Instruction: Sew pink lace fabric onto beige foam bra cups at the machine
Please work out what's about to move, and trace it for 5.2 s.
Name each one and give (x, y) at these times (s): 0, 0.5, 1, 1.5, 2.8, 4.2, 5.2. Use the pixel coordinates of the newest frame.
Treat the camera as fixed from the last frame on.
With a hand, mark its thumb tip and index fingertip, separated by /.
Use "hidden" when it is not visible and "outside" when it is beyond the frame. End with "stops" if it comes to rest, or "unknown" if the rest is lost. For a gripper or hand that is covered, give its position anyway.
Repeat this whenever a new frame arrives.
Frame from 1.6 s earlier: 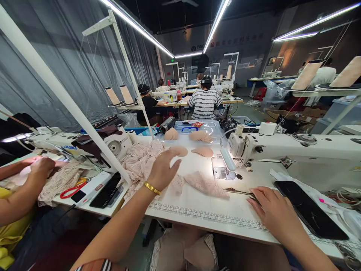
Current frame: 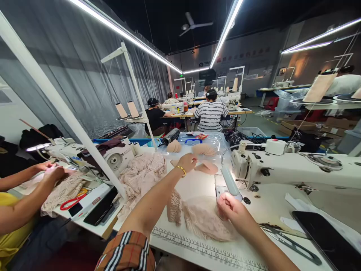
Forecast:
pink lace fabric piece: (206, 220) (221, 228) (207, 214) (209, 188) (222, 192) (207, 208) (220, 230)
beige foam bra cup: (205, 166) (202, 221) (213, 198) (222, 202) (229, 201) (209, 217) (223, 234)
left hand: (199, 159)/(198, 158) (217, 208)/(216, 198) (205, 197)/(206, 194) (215, 205)/(214, 207) (229, 197)/(227, 197) (221, 235)/(224, 230) (217, 216)/(218, 208)
right hand: (217, 198)/(221, 208) (220, 196)/(218, 203) (226, 210)/(222, 208) (238, 208)/(227, 210) (245, 204)/(243, 209) (222, 217)/(222, 204) (238, 237)/(245, 215)

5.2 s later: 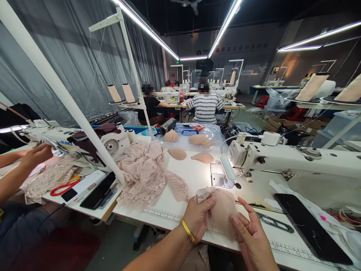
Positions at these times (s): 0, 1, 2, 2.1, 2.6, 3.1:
pink lace fabric piece: (218, 209) (232, 220) (240, 205) (240, 204) (237, 204) (232, 195)
beige foam bra cup: (222, 211) (241, 222) (235, 196) (235, 196) (233, 196) (228, 190)
left hand: (217, 197)/(216, 191) (230, 233)/(231, 223) (227, 206)/(227, 206) (227, 206)/(227, 206) (223, 203)/(224, 204) (219, 191)/(217, 190)
right hand: (234, 213)/(238, 197) (232, 216)/(229, 203) (238, 187)/(230, 190) stops

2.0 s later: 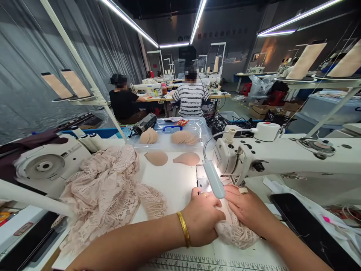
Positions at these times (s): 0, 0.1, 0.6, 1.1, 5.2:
pink lace fabric piece: (234, 224) (233, 224) (230, 224) (224, 210) hidden
beige foam bra cup: (227, 212) (227, 212) (224, 212) (218, 204) hidden
left hand: (218, 229)/(217, 229) (218, 229)/(217, 229) (213, 225)/(214, 226) (206, 207)/(204, 206) unknown
right hand: (230, 199)/(220, 203) (230, 198)/(220, 202) (231, 199)/(219, 201) (232, 199)/(219, 198) outside

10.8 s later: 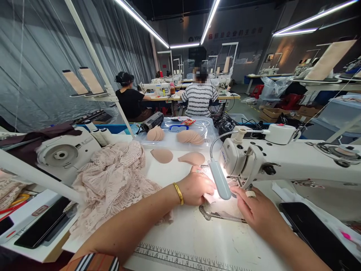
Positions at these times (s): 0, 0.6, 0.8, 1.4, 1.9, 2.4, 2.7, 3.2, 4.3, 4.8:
pink lace fabric piece: (219, 198) (222, 202) (222, 202) (216, 191) (206, 174) (203, 168) (200, 165) (196, 168) stops
beige foam bra cup: (212, 192) (213, 193) (213, 193) (213, 186) (212, 184) (209, 176) (209, 170) stops
pink lace fabric piece: (152, 189) (152, 189) (152, 189) (152, 189) (152, 189) (152, 189) (152, 189) (152, 189) (179, 250) outside
left hand: (208, 196)/(207, 198) (206, 197)/(208, 199) (207, 197)/(207, 199) (207, 197)/(208, 198) (215, 216)/(209, 213) (217, 206)/(210, 205) (218, 197)/(213, 194) (178, 237)/(183, 222) (160, 245)/(150, 230) (166, 225)/(157, 227)
right hand: (240, 198)/(230, 191) (240, 195)/(232, 191) (240, 196)/(232, 192) (240, 196)/(235, 196) (235, 213)/(227, 218) (235, 205)/(231, 212) (233, 201)/(230, 205) (232, 214)/(225, 207) (173, 217)/(168, 209) (185, 234)/(193, 246)

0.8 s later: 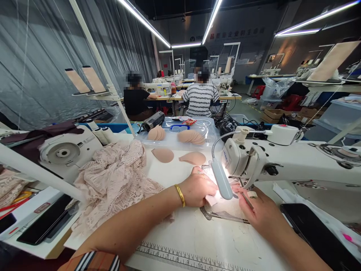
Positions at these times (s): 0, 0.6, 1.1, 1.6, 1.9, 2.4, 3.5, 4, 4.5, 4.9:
pink lace fabric piece: (222, 202) (217, 191) (207, 174) (204, 168) (200, 165) (197, 167) stops
beige foam bra cup: (214, 193) (214, 186) (213, 184) (210, 176) (210, 170) stops
pink lace fabric piece: (153, 188) (153, 188) (153, 188) (153, 188) (153, 188) (153, 188) (180, 248) outside (188, 248) (188, 246)
beige foam bra cup: (163, 154) (163, 154) (163, 154) (163, 154) (163, 154) (163, 154) (163, 154) (163, 154) (164, 155) (178, 187)
left hand: (208, 197)/(208, 199) (207, 197)/(209, 197) (216, 216)/(210, 213) (218, 206)/(211, 204) (219, 197)/(214, 194) (179, 236)/(184, 221) (161, 244)/(151, 228) (168, 224)/(158, 226) (173, 152)/(170, 149) (166, 182)/(162, 180)
right hand: (241, 196)/(233, 192) (241, 197)/(236, 196) (236, 213)/(228, 218) (236, 205)/(232, 212) (234, 201)/(230, 205) (233, 214)/(226, 207) (174, 216)/(169, 208) (186, 233)/(194, 245) (195, 203)/(201, 212) (202, 195)/(197, 207)

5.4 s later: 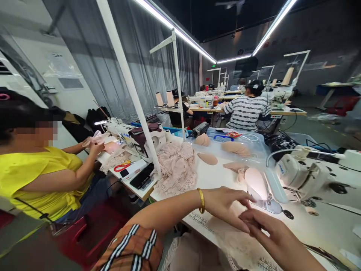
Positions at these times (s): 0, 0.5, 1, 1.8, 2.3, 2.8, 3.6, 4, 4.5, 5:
pink lace fabric piece: (237, 239) (225, 200) (229, 192) (229, 191) (245, 199) (247, 200) (234, 198) (251, 222) (253, 224) (258, 227)
beige foam bra cup: (238, 214) (235, 192) (254, 206) (256, 209) (261, 213) (263, 214) (245, 213) (254, 223) (258, 226) (262, 229)
left hand: (248, 235)/(251, 206) (229, 199)/(224, 190) (252, 207)/(245, 205) (257, 207)/(257, 207) (262, 203)/(257, 202) (262, 200)/(257, 200) (254, 227)/(251, 223) (234, 198)/(239, 200) (250, 203)/(249, 202) (260, 204)/(259, 203)
right hand: (245, 221)/(242, 226) (257, 208)/(244, 204) (277, 214)/(260, 208) (278, 215)/(262, 210) (281, 211)/(274, 214) (283, 211)/(278, 216) (251, 203)/(251, 191) (260, 229)/(261, 216) (269, 225)/(273, 213) (273, 227)/(275, 216)

